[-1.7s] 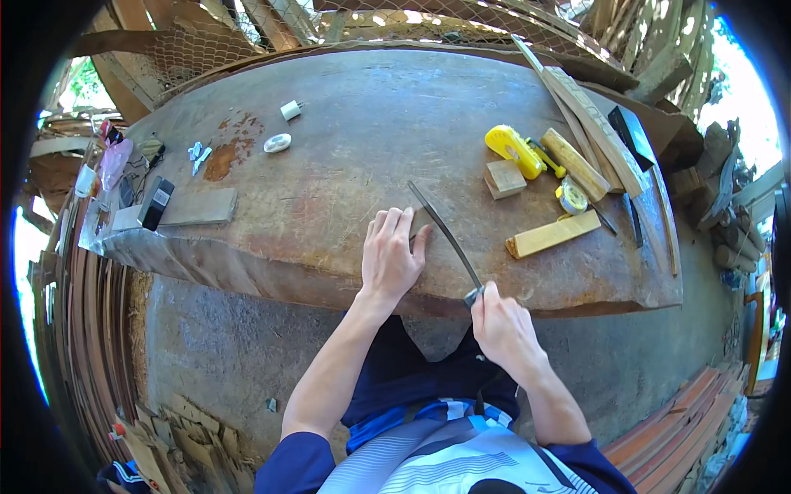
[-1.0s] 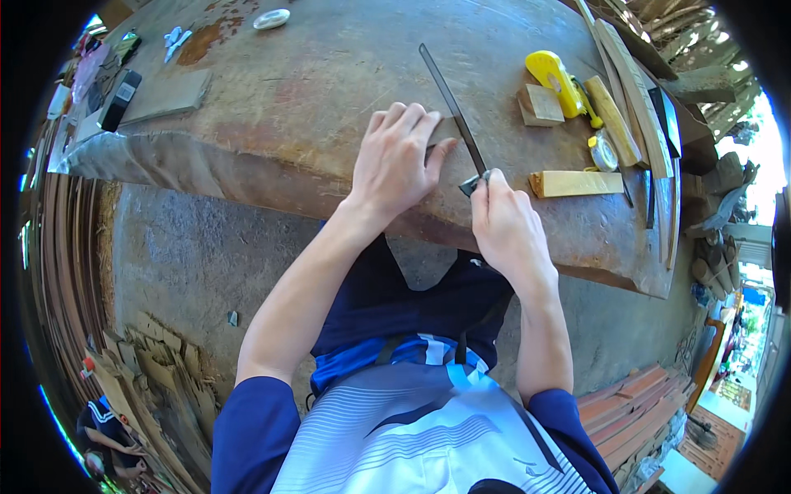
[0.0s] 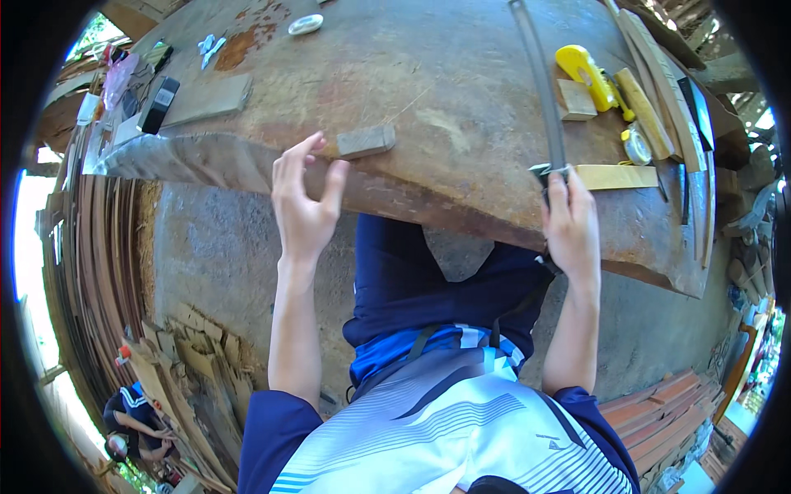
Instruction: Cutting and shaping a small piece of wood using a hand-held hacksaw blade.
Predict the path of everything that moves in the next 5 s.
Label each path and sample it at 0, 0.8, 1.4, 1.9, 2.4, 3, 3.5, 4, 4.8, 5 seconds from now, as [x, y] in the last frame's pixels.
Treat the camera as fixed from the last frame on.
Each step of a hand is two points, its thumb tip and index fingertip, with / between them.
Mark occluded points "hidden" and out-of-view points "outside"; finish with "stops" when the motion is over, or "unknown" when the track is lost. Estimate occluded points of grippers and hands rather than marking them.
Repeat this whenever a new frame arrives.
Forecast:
hacksaw blade with dark handle: [550, 117] [516, 138] [513, 136] [529, 146] [563, 219] [497, 114] [516, 153] [515, 153] [518, 133] [512, 122]
small gray-brown wood block: [366, 141] [482, 135] [483, 138] [499, 151] [488, 124] [477, 134] [478, 133] [476, 125] [492, 127] [487, 113]
left hand: [329, 160]/[322, 148] [489, 152]/[480, 120] [488, 154]/[475, 125] [502, 166]/[492, 139] [493, 139]/[471, 121] [486, 148]/[464, 125] [485, 147]/[465, 126] [485, 138]/[465, 118] [501, 143]/[483, 117] [499, 126]/[479, 103]
right hand: [556, 175]/[547, 191] [528, 194]/[534, 204] [524, 188]/[530, 199] [534, 201]/[542, 209] [571, 274]/[573, 278] [517, 163]/[526, 173] [533, 208]/[541, 215] [529, 207]/[539, 216] [527, 187]/[535, 199] [523, 172]/[530, 186]

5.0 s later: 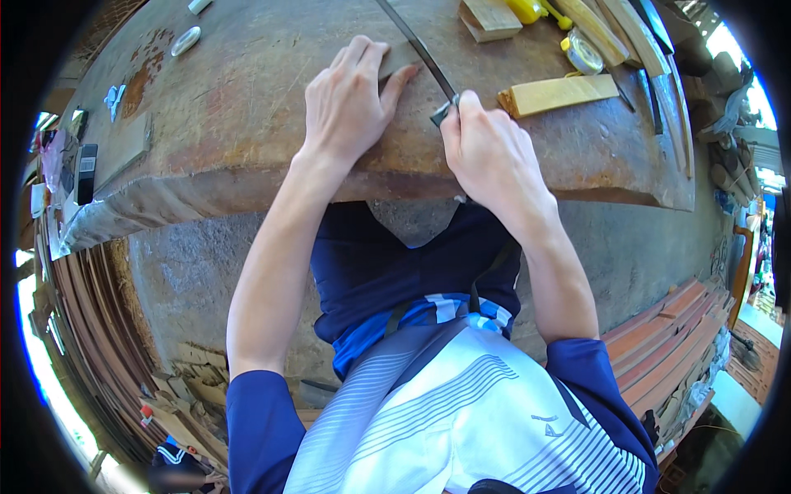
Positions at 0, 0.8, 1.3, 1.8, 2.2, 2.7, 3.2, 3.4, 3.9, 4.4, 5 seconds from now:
hacksaw blade with dark handle: [428, 59] [433, 53] [441, 57] [467, 91] [447, 80] [424, 51] [427, 49] [418, 47] [496, 115] [434, 65] [433, 67]
small gray-brown wood block: [397, 58] [398, 53] [405, 52] [403, 55] [388, 46] [405, 67] [406, 61] [400, 56] [362, 28] [390, 56] [389, 60]
left hand: [414, 68]/[386, 50] [416, 63]/[388, 44] [423, 65]/[396, 46] [413, 64]/[391, 45] [404, 54]/[378, 44] [416, 78]/[395, 59] [417, 72]/[395, 54] [409, 68]/[385, 50] [374, 31]/[352, 22] [398, 65]/[382, 44] [407, 67]/[388, 47]
right hand: [454, 112]/[468, 126] [462, 105]/[480, 116] [462, 109]/[476, 121] [495, 141]/[507, 151] [475, 134]/[490, 144] [457, 103]/[473, 111] [453, 104]/[468, 113] [440, 100]/[455, 109] [536, 186]/[545, 193] [464, 121]/[479, 130] [460, 121]/[473, 130]

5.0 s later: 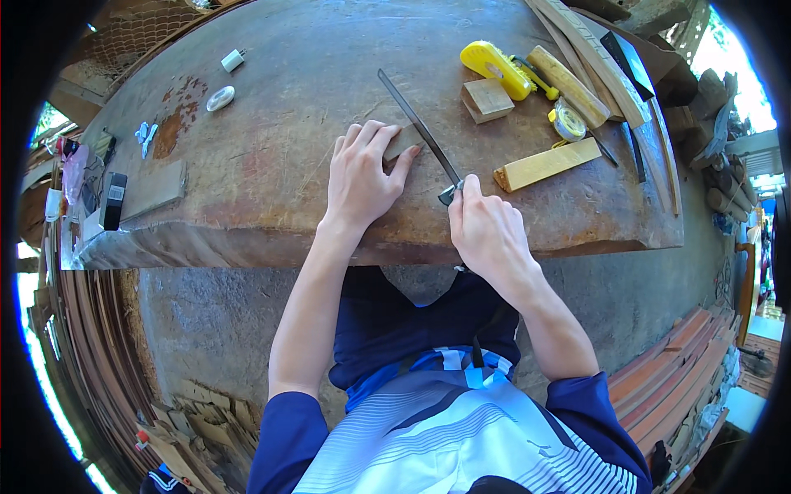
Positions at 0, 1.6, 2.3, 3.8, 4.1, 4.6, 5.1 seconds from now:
hacksaw blade with dark handle: [435, 148] [432, 155] [527, 216] [407, 117] [411, 117] [452, 142] [407, 115]
small gray-brown wood block: [398, 142] [402, 144] [395, 123] [396, 144] [403, 142] [393, 136] [398, 141]
left hand: [413, 149]/[397, 130] [409, 150]/[393, 131] [402, 134]/[385, 120] [409, 150]/[391, 131] stops
right hand: [458, 196]/[469, 203] [449, 196]/[463, 199] [534, 271]/[536, 274] [431, 158]/[445, 169] [434, 160]/[450, 169] [480, 197]/[487, 203] [432, 152]/[448, 161]

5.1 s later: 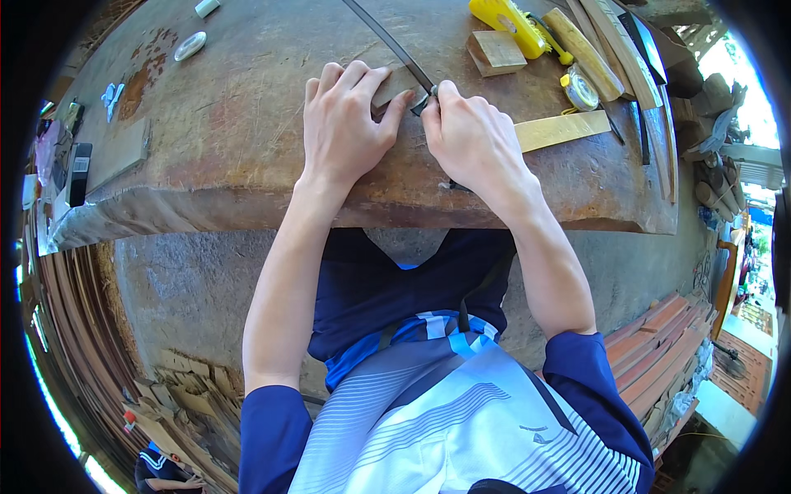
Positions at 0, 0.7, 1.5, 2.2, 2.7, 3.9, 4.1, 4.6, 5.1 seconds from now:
hacksaw blade with dark handle: [405, 59] [454, 88] [444, 73] [414, 57] [404, 53] [410, 57] [426, 79] [444, 86] [435, 59]
small gray-brown wood block: [392, 88] [384, 78] [428, 103] [398, 86] [400, 87] [402, 87] [400, 84] [412, 81] [424, 71]
left hand: [406, 94]/[386, 73] [396, 88]/[374, 69] [435, 113]/[416, 88] [412, 96]/[390, 75] [411, 96]/[393, 73] [415, 96]/[395, 76] [413, 90]/[391, 70] [416, 87]/[396, 66] [421, 77]/[401, 58]
right hand: [431, 102]/[448, 114] [480, 141]/[489, 153] [455, 130]/[468, 140] [451, 109]/[463, 121] [432, 100]/[446, 112] [435, 103]/[450, 116] [450, 128]/[465, 135] [465, 133]/[478, 141] [461, 115]/[468, 123]

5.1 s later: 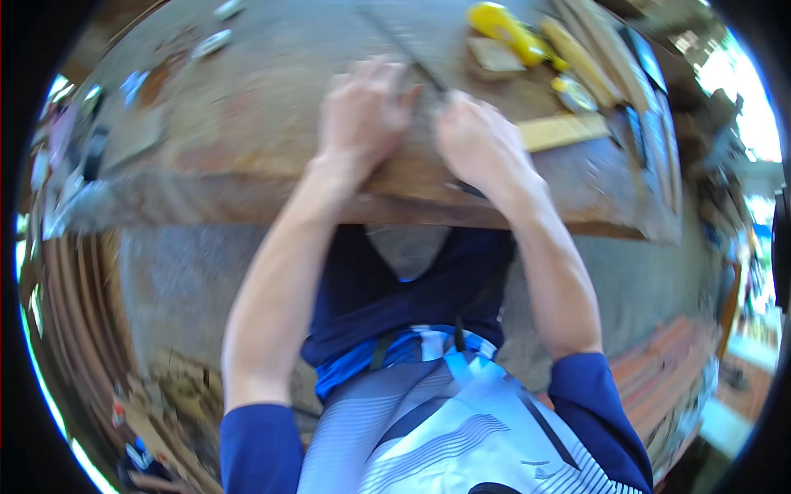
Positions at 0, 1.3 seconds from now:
hacksaw blade with dark handle: [420, 67] [505, 193]
left hand: [407, 84]/[389, 67] [417, 95]/[399, 80]
right hand: [444, 118]/[453, 128] [524, 253]/[525, 259]

